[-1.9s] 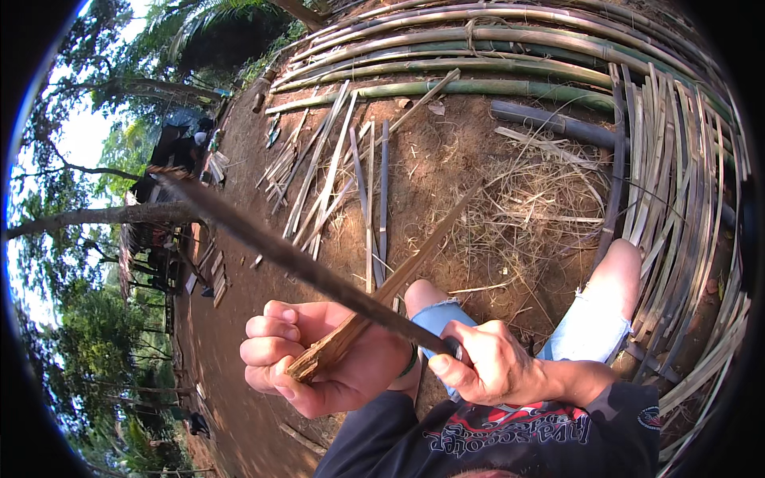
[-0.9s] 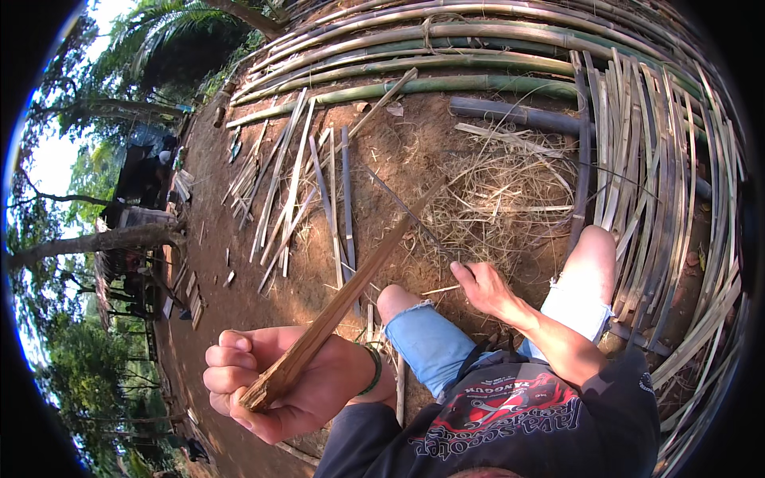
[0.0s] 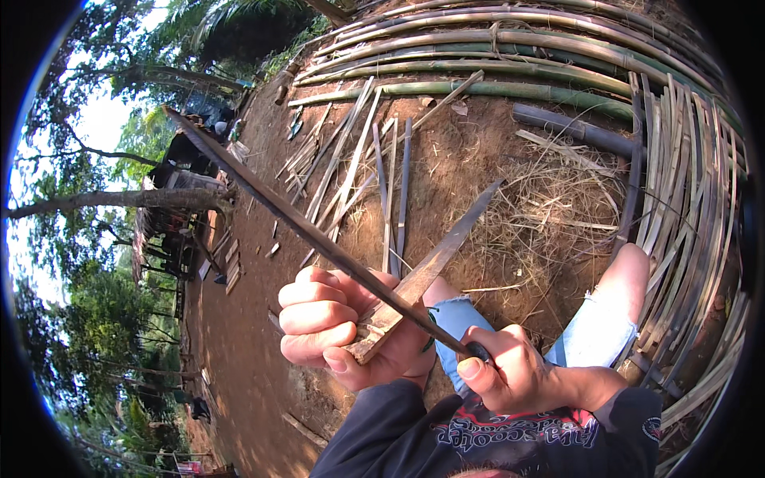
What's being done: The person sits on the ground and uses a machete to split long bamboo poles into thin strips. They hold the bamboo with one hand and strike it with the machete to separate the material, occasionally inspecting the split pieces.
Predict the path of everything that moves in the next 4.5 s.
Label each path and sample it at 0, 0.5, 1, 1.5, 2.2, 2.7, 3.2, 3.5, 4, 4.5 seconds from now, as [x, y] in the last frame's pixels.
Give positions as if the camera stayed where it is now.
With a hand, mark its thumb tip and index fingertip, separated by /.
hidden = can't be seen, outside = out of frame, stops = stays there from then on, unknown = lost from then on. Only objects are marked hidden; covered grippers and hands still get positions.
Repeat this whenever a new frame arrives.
machete: [335, 255] [376, 213] [375, 243] [408, 245] [400, 274] [475, 227] [505, 221] [510, 212] stops
dark bamboo strip: [433, 263] [416, 254] [440, 247] [446, 251] [429, 261] [437, 253] [431, 258] [419, 253] [421, 249] [420, 236]
left hand: [329, 359]/[341, 342] [320, 313]/[333, 321] [317, 359]/[331, 343] [324, 367]/[339, 359] [304, 371]/[324, 363] [308, 377]/[322, 367] [301, 376]/[315, 369] [286, 347]/[296, 343] [276, 354]/[294, 353] [253, 346]/[276, 334]
right hand: [455, 370]/[464, 359] [463, 335]/[474, 334] [462, 332]/[476, 335] [476, 326]/[483, 333] [472, 337]/[480, 334] [500, 271]/[506, 288] [517, 241]/[525, 264] [515, 235]/[525, 255] [508, 230]/[519, 252] [515, 227]/[523, 247]

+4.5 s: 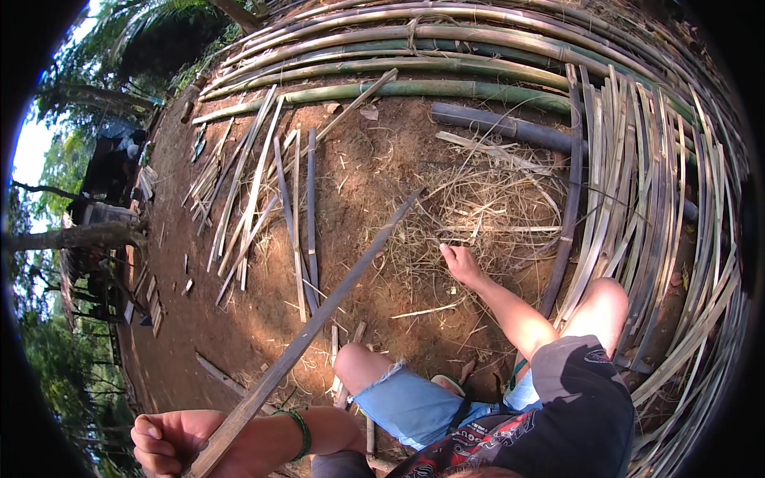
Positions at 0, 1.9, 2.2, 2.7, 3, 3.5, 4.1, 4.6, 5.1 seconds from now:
machete: [430, 223] [396, 275] [385, 268] [392, 286] [436, 240] [344, 306] [380, 261] [426, 238] [411, 249]
dark bamboo strip: [326, 308] [298, 339] [296, 340] [303, 336] [296, 346] [304, 375] [313, 328] [302, 318] [290, 333]
left hand: outside outside/[197, 467] [166, 472]/[190, 452] [167, 459]/[189, 443] [164, 472]/[177, 451] unknown
right hand: [443, 242]/[454, 261] [428, 299]/[446, 312] [420, 296]/[435, 304] [433, 310]/[445, 315] [454, 283]/[459, 304] [415, 340]/[430, 348] [427, 295]/[444, 312] [440, 274]/[452, 293] [437, 269]/[449, 285]

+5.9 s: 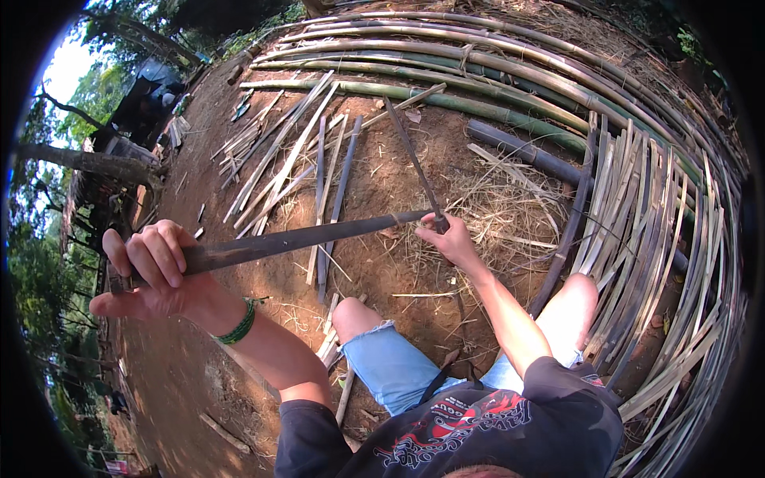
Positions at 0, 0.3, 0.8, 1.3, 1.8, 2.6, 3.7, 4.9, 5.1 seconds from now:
machete: [417, 167] [345, 168] [404, 53] [415, 4] [436, 133] [459, 183] [351, 205] [462, 81] [424, 222]
dark bamboo strip: [305, 237] [264, 215] [373, 29] [400, 51] [350, 84] [266, 88] [354, 81] [437, 146] [452, 156]
left hand: [96, 316]/[123, 266] [50, 269]/[81, 211] [207, 185]/[222, 159] [399, 209]/[399, 197] [389, 188]/[400, 191] [297, 114]/[311, 119] [365, 184]/[387, 205] [398, 345]/[395, 343] [400, 358]/[392, 351]
right hand: [418, 232]/[426, 229] [392, 238]/[393, 224] [382, 96]/[396, 97] [386, 24]/[403, 40] [436, 185]/[441, 187] [469, 252]/[474, 247] [419, 230]/[444, 216] [508, 132]/[523, 140] [489, 207]/[511, 196]

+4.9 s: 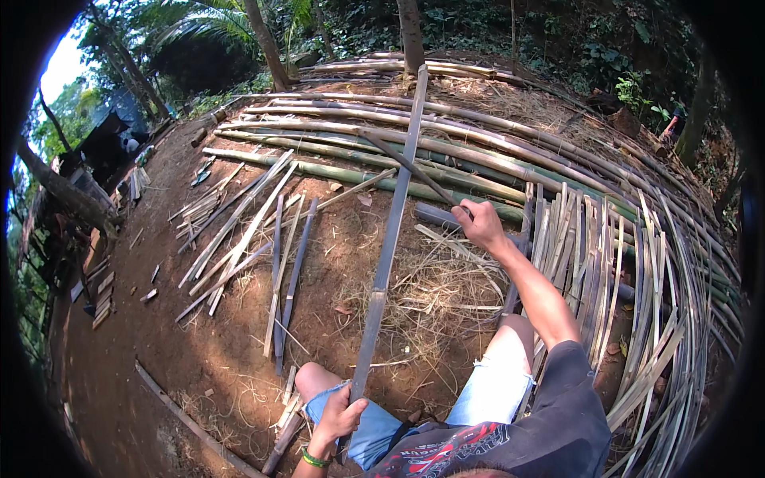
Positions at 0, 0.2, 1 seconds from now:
machete: [416, 171] [383, 292] [427, 223]
dark bamboo strip: [393, 227] [406, 236] [388, 361]
left hand: [368, 400]/[364, 400] [371, 412]/[362, 407] [332, 446]/[330, 432]
right hand: [453, 212]/[465, 218] [439, 276]/[457, 266] [453, 263]/[456, 285]

